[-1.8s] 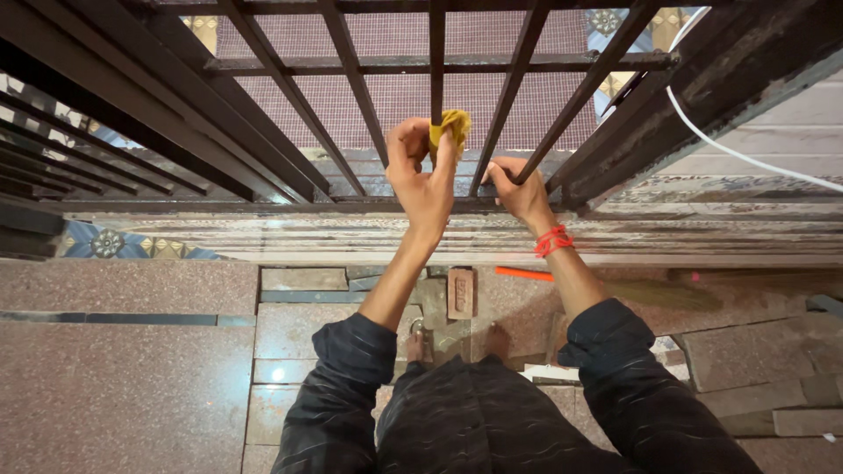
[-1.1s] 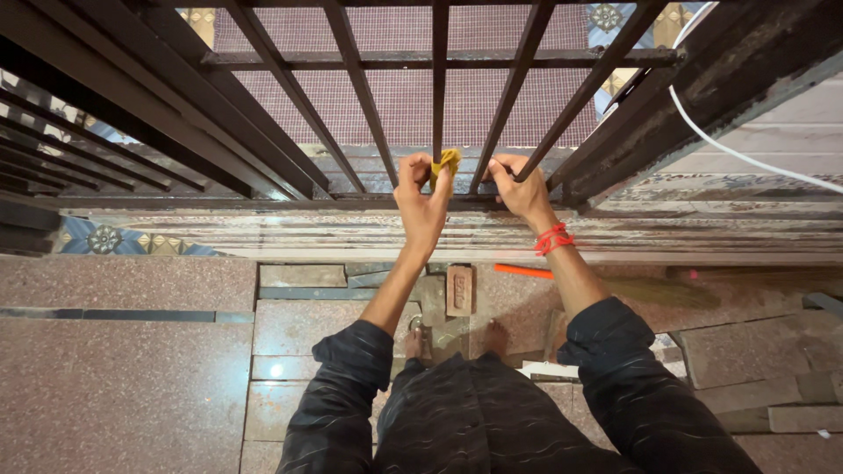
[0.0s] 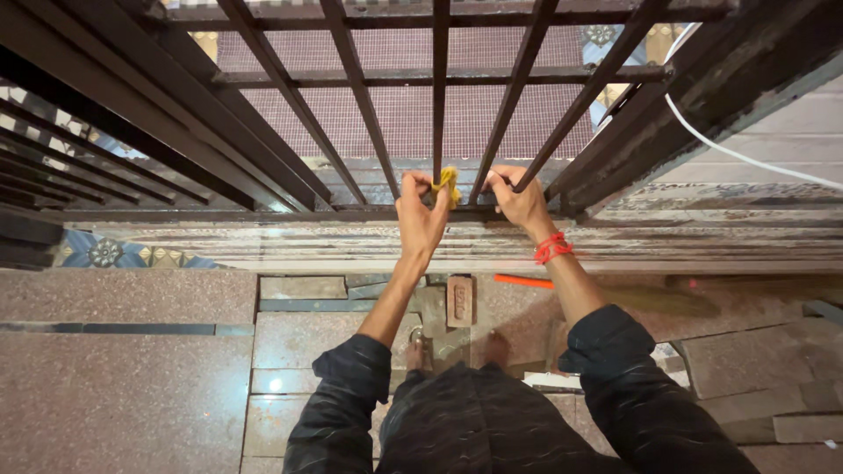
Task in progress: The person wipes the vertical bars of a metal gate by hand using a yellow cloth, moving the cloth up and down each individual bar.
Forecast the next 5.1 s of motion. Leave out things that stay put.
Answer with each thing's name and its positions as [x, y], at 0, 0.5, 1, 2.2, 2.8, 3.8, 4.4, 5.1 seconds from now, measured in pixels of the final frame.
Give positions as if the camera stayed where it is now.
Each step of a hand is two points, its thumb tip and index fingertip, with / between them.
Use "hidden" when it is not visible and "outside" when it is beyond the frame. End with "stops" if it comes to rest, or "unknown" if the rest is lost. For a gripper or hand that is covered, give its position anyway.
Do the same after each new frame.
yellow cloth: [448, 186] [448, 109] [448, 108] [436, 173] [433, 193] [436, 190] [407, 200] [358, 223]
left hand: [444, 181]/[431, 179] [450, 99]/[431, 103] [459, 96]/[435, 104] [446, 166]/[431, 169] [442, 186]/[431, 184] [442, 190]/[431, 176] [391, 212]/[398, 204] [332, 237]/[340, 218]

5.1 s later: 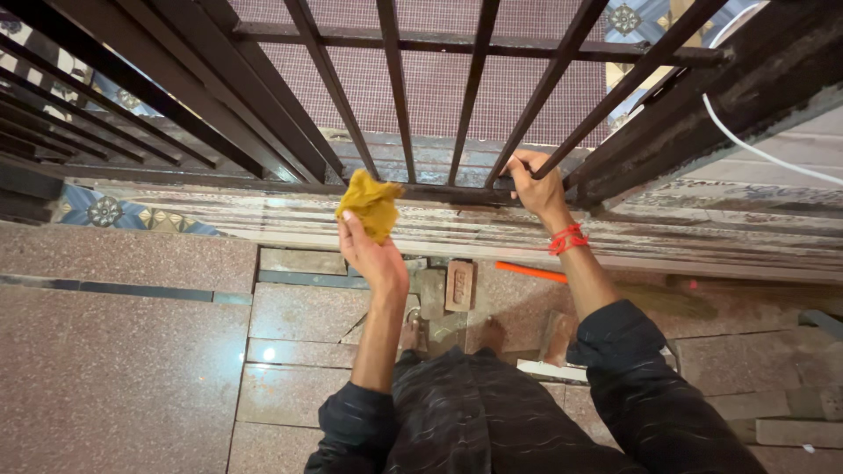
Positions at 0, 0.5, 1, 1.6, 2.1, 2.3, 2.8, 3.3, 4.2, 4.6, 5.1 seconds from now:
yellow cloth: [370, 204] [386, 189] [413, 151] [416, 155] [419, 156] [420, 159] [421, 170] [423, 156] [421, 88] [418, 92] [416, 85]
left hand: [343, 217]/[351, 198] [363, 197]/[377, 180] [387, 163]/[404, 143] [410, 163]/[404, 139] [415, 161]/[411, 145] [415, 163]/[410, 147] [417, 175]/[411, 161] [418, 156]/[415, 142] [411, 77]/[375, 51] [415, 87]/[400, 72] [410, 71]/[402, 52]

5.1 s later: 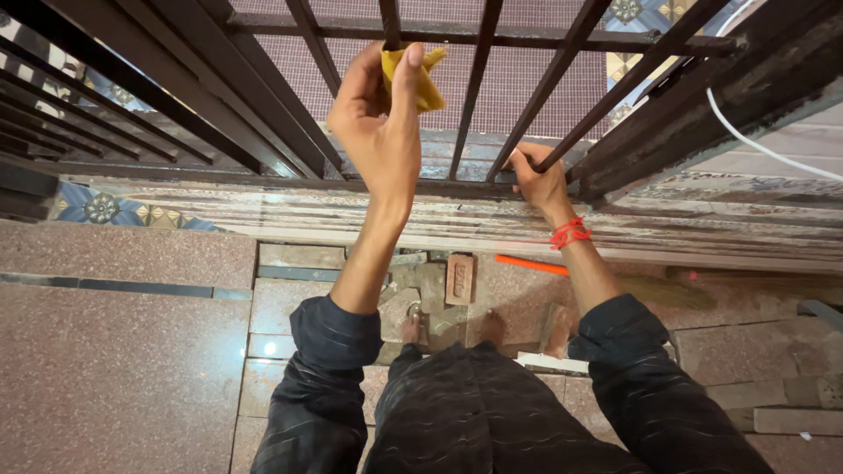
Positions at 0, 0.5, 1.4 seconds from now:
yellow cloth: [416, 76] [416, 84] [422, 167]
left hand: [411, 61]/[402, 43] [413, 66]/[408, 49] [417, 155]/[417, 152]

